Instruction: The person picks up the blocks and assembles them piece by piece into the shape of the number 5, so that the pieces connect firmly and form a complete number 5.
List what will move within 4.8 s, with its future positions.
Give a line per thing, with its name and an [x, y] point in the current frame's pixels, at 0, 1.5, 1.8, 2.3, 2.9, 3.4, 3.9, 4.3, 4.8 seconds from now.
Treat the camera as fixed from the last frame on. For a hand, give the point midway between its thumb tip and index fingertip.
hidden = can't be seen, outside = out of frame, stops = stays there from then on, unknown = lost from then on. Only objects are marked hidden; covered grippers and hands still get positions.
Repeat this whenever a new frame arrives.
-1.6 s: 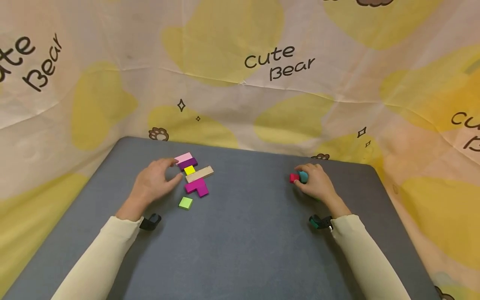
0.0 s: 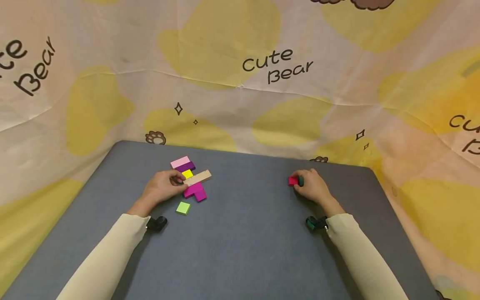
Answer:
small red cube: [293, 181] [273, 176] stops
long natural wood block: [198, 178] [197, 178] [194, 180] [193, 180] [192, 180] [188, 180] [199, 176] [214, 172] [234, 172]
left hand: [182, 184] [181, 184] [179, 185] [179, 186] [179, 185] [175, 183] [187, 178] [200, 174] [221, 173]
right hand: [291, 182] [270, 177] stops

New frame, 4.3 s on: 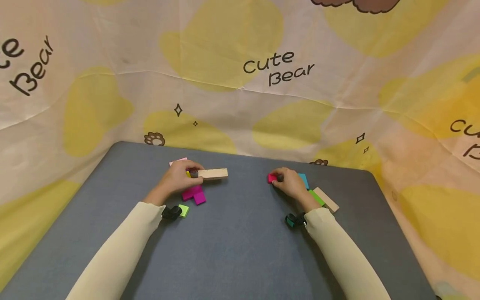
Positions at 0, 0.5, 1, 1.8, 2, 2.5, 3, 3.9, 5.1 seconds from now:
long natural wood block: [213, 174] [233, 175] [243, 173] [251, 175] stops
left hand: [199, 176] [220, 175] [231, 173] [240, 173] [240, 174] [240, 174] [240, 174] [231, 170] [178, 156]

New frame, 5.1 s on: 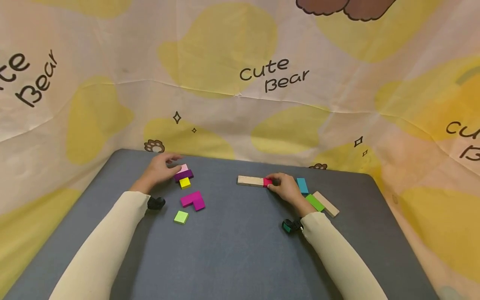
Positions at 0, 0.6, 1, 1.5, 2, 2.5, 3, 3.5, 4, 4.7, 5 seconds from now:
light pink block: [182, 168] [178, 169] [178, 169] [176, 168] [177, 167] [192, 170] [206, 176] [220, 181] [226, 186] [231, 188] [232, 187]
left hand: [178, 162] [171, 169] [172, 170] [170, 171] [171, 169] [187, 172] [204, 178] [218, 182] [224, 189] [228, 191] [230, 191]

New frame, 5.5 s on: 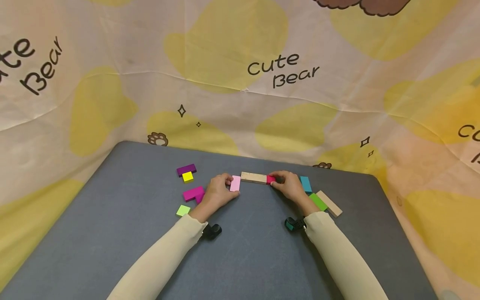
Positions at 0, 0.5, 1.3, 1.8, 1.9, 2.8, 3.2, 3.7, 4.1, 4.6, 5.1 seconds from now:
magenta block: [193, 193] [193, 193] [193, 193] [195, 193] [195, 194] [190, 192] [195, 194] [216, 199] [224, 200] [226, 202] [228, 204]
left hand: [233, 187] [232, 186] [202, 188] [195, 191] [193, 192] [189, 191] [196, 191] [217, 198] [223, 200] [225, 202] [225, 205]

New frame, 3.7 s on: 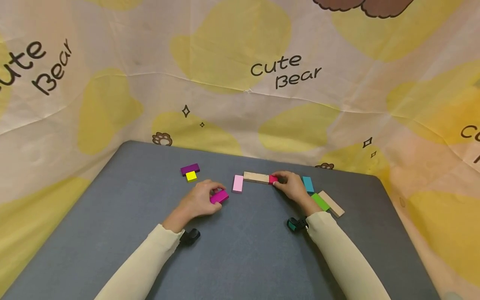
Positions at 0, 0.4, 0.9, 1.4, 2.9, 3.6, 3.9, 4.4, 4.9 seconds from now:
magenta block: [219, 197] [227, 199] [229, 200] [231, 202] [236, 200] stops
left hand: [219, 197] [226, 200] [228, 201] [227, 204] [231, 201] stops
right hand: [270, 180] [270, 179] [270, 180] [270, 180] [270, 179] [270, 179] [270, 179] [274, 179] [293, 180]

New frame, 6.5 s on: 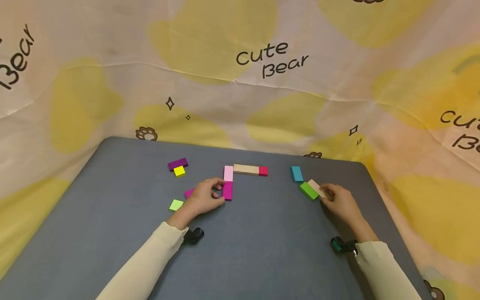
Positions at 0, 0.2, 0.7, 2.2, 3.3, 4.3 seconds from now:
long natural wood block: [317, 188] [317, 189] [321, 183] [248, 193] stops
right hand: [319, 194] [320, 194] [325, 188] [252, 196] stops

